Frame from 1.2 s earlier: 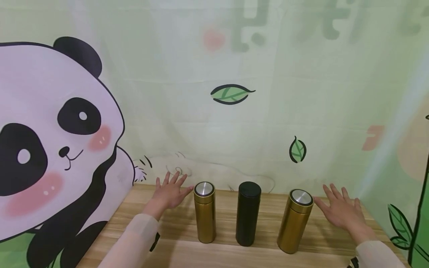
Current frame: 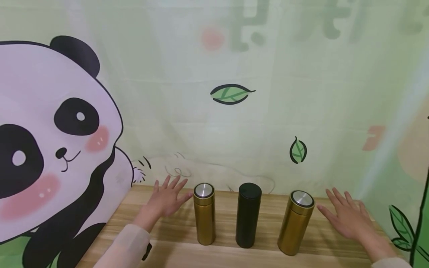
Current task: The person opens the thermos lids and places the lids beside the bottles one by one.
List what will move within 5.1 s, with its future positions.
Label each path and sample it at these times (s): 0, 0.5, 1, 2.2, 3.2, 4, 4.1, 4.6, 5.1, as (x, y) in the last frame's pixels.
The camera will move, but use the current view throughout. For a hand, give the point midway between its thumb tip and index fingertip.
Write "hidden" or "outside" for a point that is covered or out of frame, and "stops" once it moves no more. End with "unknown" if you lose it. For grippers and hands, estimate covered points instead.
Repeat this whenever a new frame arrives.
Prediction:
left hand: (189, 182) (189, 185) (189, 191) (191, 202) (198, 208) (205, 206) (205, 206) (207, 203) (206, 201)

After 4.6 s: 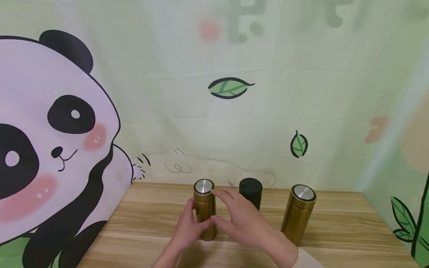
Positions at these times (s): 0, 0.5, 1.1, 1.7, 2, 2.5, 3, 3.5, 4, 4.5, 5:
right hand: (209, 198) (201, 190) (195, 184) (194, 182) (194, 183) (197, 185) (196, 185) (196, 184) (196, 184) stops

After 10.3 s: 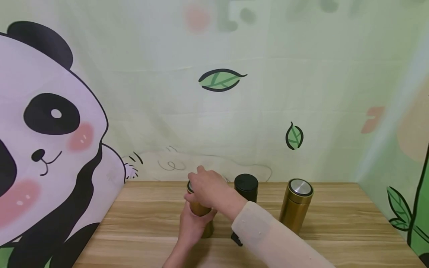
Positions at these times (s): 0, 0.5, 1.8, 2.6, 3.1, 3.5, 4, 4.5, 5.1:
right hand: (189, 185) (188, 186) (189, 184) (190, 185) (189, 185) (184, 180) (187, 172) (189, 186) (191, 186)

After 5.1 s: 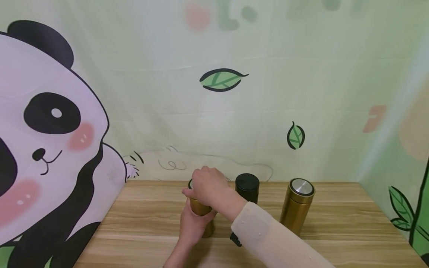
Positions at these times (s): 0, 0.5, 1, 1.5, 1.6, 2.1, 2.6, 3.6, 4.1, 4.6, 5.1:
right hand: (192, 187) (192, 187) (191, 187) (188, 183) (187, 182) (189, 181) (192, 185) (191, 184) (191, 184) (186, 180) (191, 184)

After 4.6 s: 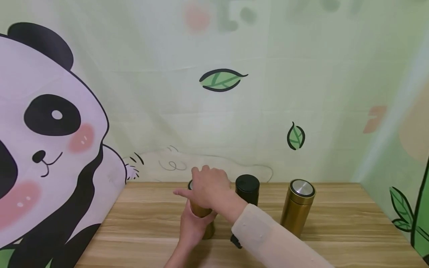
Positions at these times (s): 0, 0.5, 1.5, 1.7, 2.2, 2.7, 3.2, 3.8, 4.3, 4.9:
right hand: (187, 181) (191, 185) (192, 185) (190, 185) (187, 180) (192, 187) (192, 189) (190, 186) stops

